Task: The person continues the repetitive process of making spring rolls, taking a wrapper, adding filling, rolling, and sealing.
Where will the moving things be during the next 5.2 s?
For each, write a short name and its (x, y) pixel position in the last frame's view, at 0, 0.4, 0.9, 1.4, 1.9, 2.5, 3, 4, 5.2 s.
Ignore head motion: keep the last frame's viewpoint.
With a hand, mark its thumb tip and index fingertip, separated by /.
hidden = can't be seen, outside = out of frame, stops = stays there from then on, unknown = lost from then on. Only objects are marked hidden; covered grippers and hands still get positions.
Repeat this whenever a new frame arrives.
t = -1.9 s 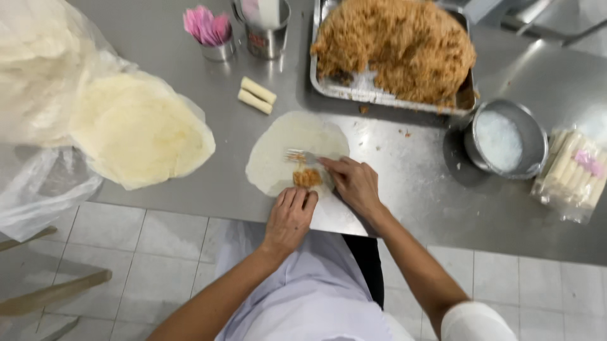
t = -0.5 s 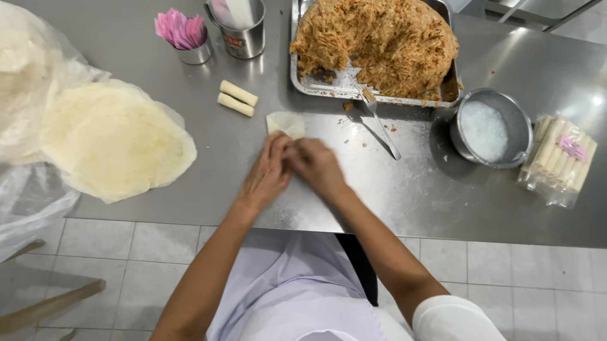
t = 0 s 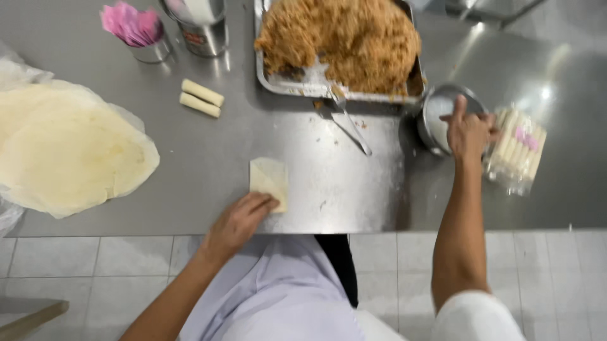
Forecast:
spring roll wrapper: (268, 186) (261, 191) (261, 187) (264, 183) (267, 180) (265, 168) (240, 93) (225, 86) (225, 86)
left hand: (267, 213)/(275, 204) (269, 222)/(271, 209) (270, 210)/(269, 205) (270, 195)/(271, 182) (265, 185)/(262, 179) (254, 166)/(258, 144) (50, 146)/(6, 145) (239, 161)/(251, 165) (251, 177)/(249, 178)
right hand: (459, 94)/(439, 117) (281, 161)/(270, 139) (288, 145)/(286, 136) (276, 196)/(273, 193) (277, 189)/(278, 186) (276, 166)/(264, 151) (241, 98)/(239, 92) (251, 189)/(259, 173) (299, 138)/(295, 119)

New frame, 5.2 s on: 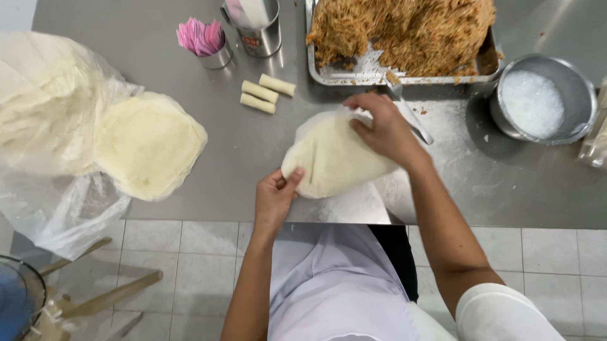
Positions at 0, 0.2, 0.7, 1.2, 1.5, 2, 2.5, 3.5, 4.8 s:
thin ragged wrapper: (340, 154) (332, 154) (321, 149) (315, 165) (308, 165) (317, 171) (309, 174) (301, 167) (309, 154)
left hand: (305, 168)/(303, 169) (279, 161)/(287, 164) (310, 162)/(296, 151) (278, 173)/(283, 158) (280, 169)/(281, 162) (289, 157)/(285, 152) (281, 159)/(278, 149) (290, 180)/(281, 154) (307, 159)/(298, 151)
right hand: (350, 126)/(346, 107) (322, 156)/(321, 148) (316, 155)/(318, 139) (325, 177)/(327, 185) (310, 151)/(312, 152) (298, 161)/(305, 153) (293, 157)/(289, 160) (313, 146)/(304, 144) (337, 143)/(339, 135)

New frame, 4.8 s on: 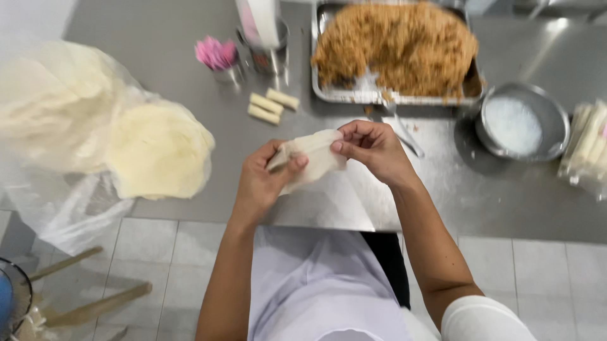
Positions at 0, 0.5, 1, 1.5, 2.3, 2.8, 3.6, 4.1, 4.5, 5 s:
thin ragged wrapper: (308, 159) (318, 173) (326, 173) (392, 176) (494, 181) stops
spring roll wrapper: hidden hidden hidden hidden (310, 218) (332, 173) (332, 166) (335, 166) (337, 173) (317, 169)
left hand: (307, 161)/(299, 155) (282, 154)/(274, 138) (336, 154)/(333, 146) (155, 140)/(128, 123) (326, 232)/(320, 198) (290, 179)/(291, 177) (296, 183)/(301, 176) (298, 168)/(303, 164) (309, 165)/(297, 170) (295, 151)/(298, 150)
right hand: (334, 151)/(336, 144) (361, 130)/(365, 118) (330, 174)/(336, 145) unknown

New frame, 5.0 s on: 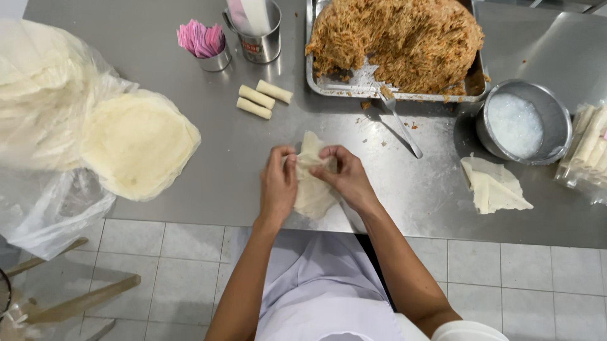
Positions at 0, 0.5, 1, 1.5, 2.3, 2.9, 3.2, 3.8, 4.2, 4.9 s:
metal fork: (400, 124) (400, 124) (400, 124) (400, 124) (387, 36) (327, 174) (338, 179) (402, 115) (407, 127) (407, 127)
spring roll wrapper: (314, 176) (317, 151) (324, 142) (301, 108) (293, 156) (293, 156) (293, 156) (293, 156) (290, 151) (309, 142)
spring roll wrapper: hidden hidden (263, 136) (149, 139) stops
left hand: (291, 156)/(294, 154) (304, 152)/(303, 132) (237, 129)/(238, 122) (290, 147)/(284, 123) (310, 147)/(289, 125) (306, 205)/(305, 202) (308, 204)/(307, 202) (308, 199)/(309, 199) (314, 181)/(308, 177) (306, 162)/(303, 157)
right hand: (317, 170)/(321, 157) (319, 159)/(317, 145) (351, 125)/(351, 136) (334, 98)/(325, 113) (389, 35)/(385, 32) (343, 174)/(332, 171) (350, 183)/(343, 179) (405, 130)/(406, 113) (325, 170)/(331, 155) (333, 144)/(342, 153)

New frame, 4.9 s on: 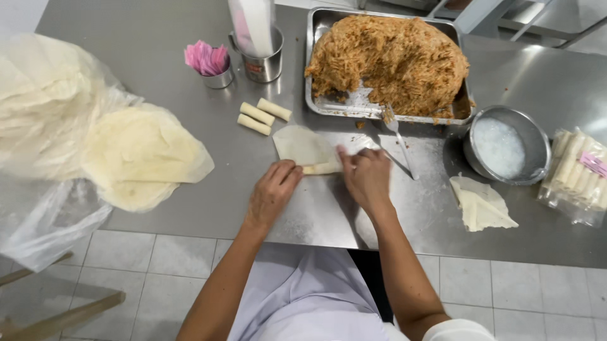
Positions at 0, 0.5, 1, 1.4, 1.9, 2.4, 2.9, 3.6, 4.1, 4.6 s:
spring roll wrapper: (306, 153) (298, 146) (307, 196) (304, 205) (307, 191) (310, 193) (309, 181) (306, 140) (266, 108) (262, 107)
spring roll wrapper: (150, 145) (150, 145) (150, 145) (150, 145) (150, 145) (150, 145) (150, 145) (150, 145) (154, 153) (300, 203)
left hand: (303, 173)/(300, 168) (293, 170)/(306, 153) (314, 230)/(312, 219) (313, 231)/(312, 223) (311, 211)/(309, 206) (312, 195)/(312, 192) (304, 190)/(301, 186) (297, 123)/(293, 127) (176, 158)/(144, 147) (258, 181)/(267, 178)
right hand: (329, 157)/(337, 166) (300, 168)/(307, 159) (469, 141)/(458, 137) (313, 188)/(296, 169) (326, 202)/(324, 199) (321, 201)/(318, 201) (316, 189)/(315, 189) (311, 143)/(315, 143) (262, 118)/(261, 105) (309, 201)/(305, 186)

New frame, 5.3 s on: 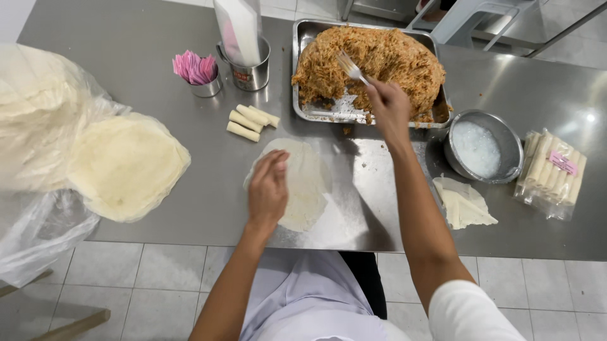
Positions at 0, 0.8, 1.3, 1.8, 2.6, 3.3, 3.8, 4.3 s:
metal fork: (365, 81) (375, 99) (327, 197) (391, 147) stops
spring roll wrapper: (289, 184) (286, 179) (286, 179) (288, 170) (293, 159) (287, 202) (280, 208) (290, 198)
left hand: (281, 162)/(285, 153) (305, 196)/(300, 176) (303, 220)/(300, 219) (302, 195)/(299, 191) (309, 180)/(309, 174) (291, 229)/(298, 220) (296, 234)/(296, 224) (297, 214)/(296, 207)
right hand: (365, 90)/(366, 80) (374, 106)/(367, 105) (344, 195)/(337, 192) (315, 192)/(314, 189) (319, 167)/(322, 173) (452, 145)/(436, 145) (291, 199)/(276, 179) (302, 215)/(300, 211)

